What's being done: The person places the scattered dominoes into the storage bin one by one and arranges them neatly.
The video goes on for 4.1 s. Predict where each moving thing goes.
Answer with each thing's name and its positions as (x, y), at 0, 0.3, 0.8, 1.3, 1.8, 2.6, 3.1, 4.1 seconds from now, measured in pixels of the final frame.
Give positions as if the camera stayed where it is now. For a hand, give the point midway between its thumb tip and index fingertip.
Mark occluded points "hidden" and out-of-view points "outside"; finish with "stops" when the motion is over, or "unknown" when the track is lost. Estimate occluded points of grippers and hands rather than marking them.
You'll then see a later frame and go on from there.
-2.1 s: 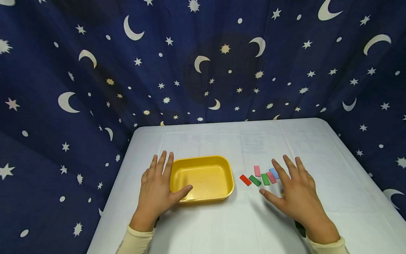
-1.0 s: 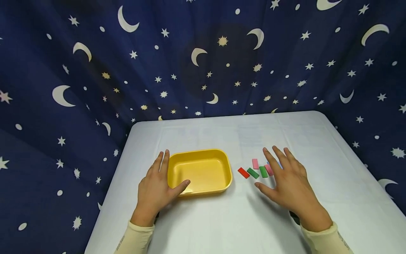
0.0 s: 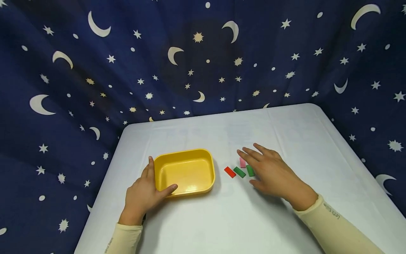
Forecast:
red domino: (230, 172) (230, 172) (230, 172) (231, 172) (230, 172) (232, 173) (231, 163) (186, 152)
right hand: (251, 168) (246, 168) (239, 170) (236, 172) (235, 171) (235, 170) (235, 161) (193, 152)

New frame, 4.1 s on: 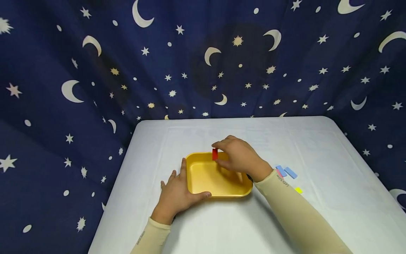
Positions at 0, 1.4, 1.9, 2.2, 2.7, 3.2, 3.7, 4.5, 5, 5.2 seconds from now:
red domino: (215, 155) (194, 172) stops
right hand: (222, 155) (201, 172) (201, 173) (203, 173) (215, 170) (239, 167) (271, 155) (280, 158) (275, 164) (274, 166)

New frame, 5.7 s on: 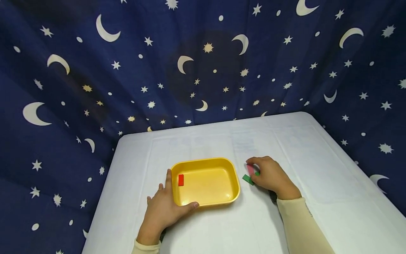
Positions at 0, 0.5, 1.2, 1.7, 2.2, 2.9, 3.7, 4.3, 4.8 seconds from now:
pink domino: (250, 169) (250, 170) (249, 169) (248, 161) (245, 152) (225, 156) (205, 157) (188, 160) (179, 172)
right hand: (257, 169) (257, 170) (255, 168) (255, 161) (252, 154) (233, 158) (213, 158) (195, 162) (185, 174)

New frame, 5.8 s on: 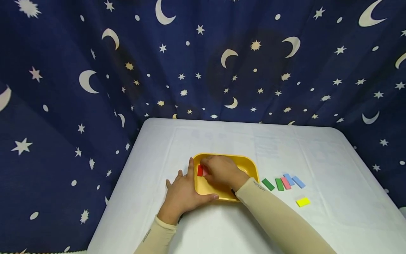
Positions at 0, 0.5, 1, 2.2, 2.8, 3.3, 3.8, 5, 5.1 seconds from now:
right hand: (212, 173) (210, 171) (214, 161) (274, 156) (295, 160) (300, 167) (295, 174) (289, 184) (288, 183)

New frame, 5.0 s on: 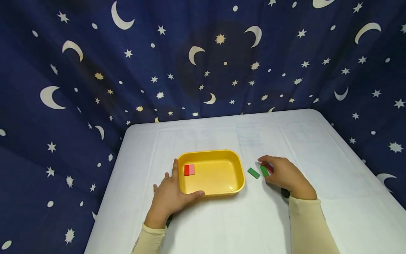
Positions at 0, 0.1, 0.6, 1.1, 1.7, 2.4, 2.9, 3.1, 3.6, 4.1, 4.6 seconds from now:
green domino: (265, 171) (265, 171) (260, 167) (253, 156) (230, 153) (219, 152) (204, 149) (196, 152) (196, 167) stops
right hand: (270, 170) (269, 170) (265, 163) (259, 154) (236, 151) (224, 152) (209, 149) (201, 152) (199, 165) (200, 168) (197, 168)

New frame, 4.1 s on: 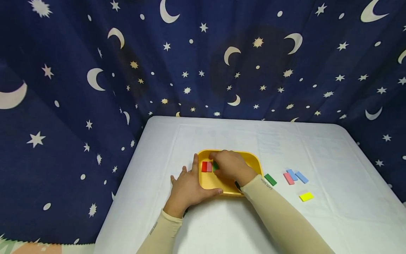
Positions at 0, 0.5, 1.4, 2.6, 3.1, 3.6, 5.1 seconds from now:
right hand: (220, 167) (217, 167) (223, 165) (294, 164) (289, 173) (283, 180) (278, 178)

